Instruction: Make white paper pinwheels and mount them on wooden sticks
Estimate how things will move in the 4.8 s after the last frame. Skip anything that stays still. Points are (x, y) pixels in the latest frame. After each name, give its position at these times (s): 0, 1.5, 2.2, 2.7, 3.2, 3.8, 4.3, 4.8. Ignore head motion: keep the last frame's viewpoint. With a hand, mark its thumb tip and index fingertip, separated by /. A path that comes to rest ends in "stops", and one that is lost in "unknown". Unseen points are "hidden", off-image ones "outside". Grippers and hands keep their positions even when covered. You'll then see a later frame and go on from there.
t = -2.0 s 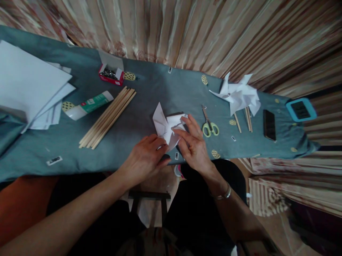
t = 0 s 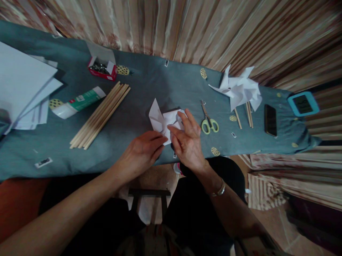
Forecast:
white paper pinwheel: (166, 126) (165, 126) (166, 127) (160, 125) (157, 123) (155, 125) (145, 115) (147, 114)
left hand: (163, 145)/(169, 142) (148, 125)/(148, 119) (154, 120)/(165, 125) (154, 117)/(156, 121) (162, 126)/(156, 122) (160, 128)/(155, 123) (147, 116)/(143, 111) (149, 116)/(145, 111)
right hand: (174, 133)/(165, 128) (171, 136)/(163, 130) (172, 136)/(164, 130) (152, 157)/(159, 127) (148, 162)/(155, 126) (150, 161)/(152, 126) (176, 122)/(178, 103) (145, 115)/(154, 104)

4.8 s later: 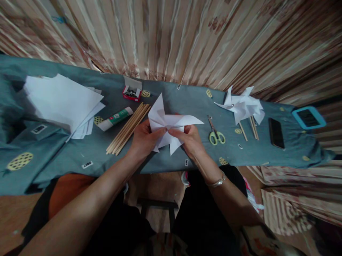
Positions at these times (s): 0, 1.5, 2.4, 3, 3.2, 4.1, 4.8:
white paper pinwheel: (167, 128) (171, 131) (169, 128) (164, 126) (162, 123) (96, 82) (59, 79)
left hand: (170, 130)/(165, 126) (174, 134)/(168, 127) (169, 129)/(166, 125) (166, 126)/(161, 123) (162, 123)/(158, 119) (104, 89)/(91, 90) (71, 87)/(50, 87)
right hand: (168, 129)/(172, 120) (170, 131)/(172, 126) (174, 129)/(173, 123) (198, 112)/(189, 118) (186, 118)/(184, 117) unknown

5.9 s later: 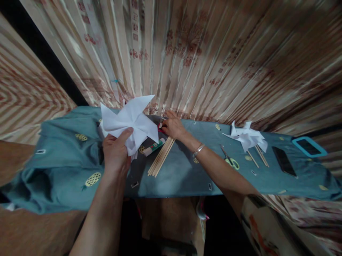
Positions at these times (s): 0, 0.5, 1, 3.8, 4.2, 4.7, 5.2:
white paper pinwheel: (132, 124) (131, 125) (133, 125) (161, 125) stops
left hand: (135, 128)/(126, 129) (135, 128)/(127, 129) (137, 128)/(129, 130) (165, 130)/(158, 128) (166, 129)/(161, 129) unknown
right hand: (163, 128)/(162, 128) (163, 127)/(159, 124) (163, 126)/(161, 128) (157, 123)/(157, 121) unknown

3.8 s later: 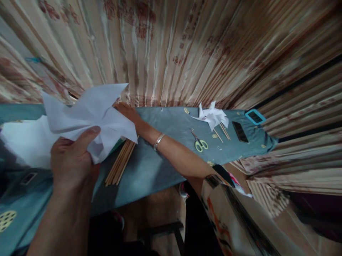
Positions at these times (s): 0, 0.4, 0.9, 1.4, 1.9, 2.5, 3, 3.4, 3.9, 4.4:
white paper pinwheel: (98, 122) (102, 123) (102, 123) (103, 123) (98, 123) (109, 125) (135, 133) (139, 135) (146, 137) (151, 139)

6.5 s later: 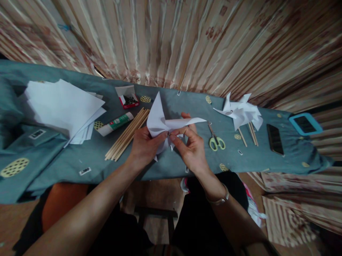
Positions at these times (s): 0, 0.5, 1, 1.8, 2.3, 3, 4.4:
right hand: (172, 136)/(172, 137) (172, 135)/(171, 137) (172, 134)/(171, 136) (172, 135)/(170, 129) (171, 133)/(175, 125) (171, 130)/(189, 113) (170, 135)/(180, 119)

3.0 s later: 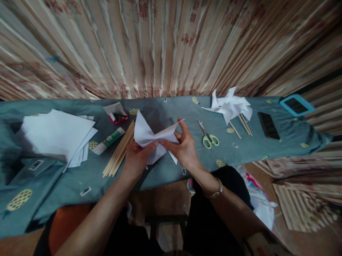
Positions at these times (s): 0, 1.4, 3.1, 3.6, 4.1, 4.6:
white paper pinwheel: (158, 139) (160, 143) stops
left hand: (162, 142)/(156, 137) (161, 144)/(157, 141) (159, 144)/(156, 145) unknown
right hand: (159, 139)/(176, 119) (161, 144)/(169, 125) (160, 143)/(165, 129) stops

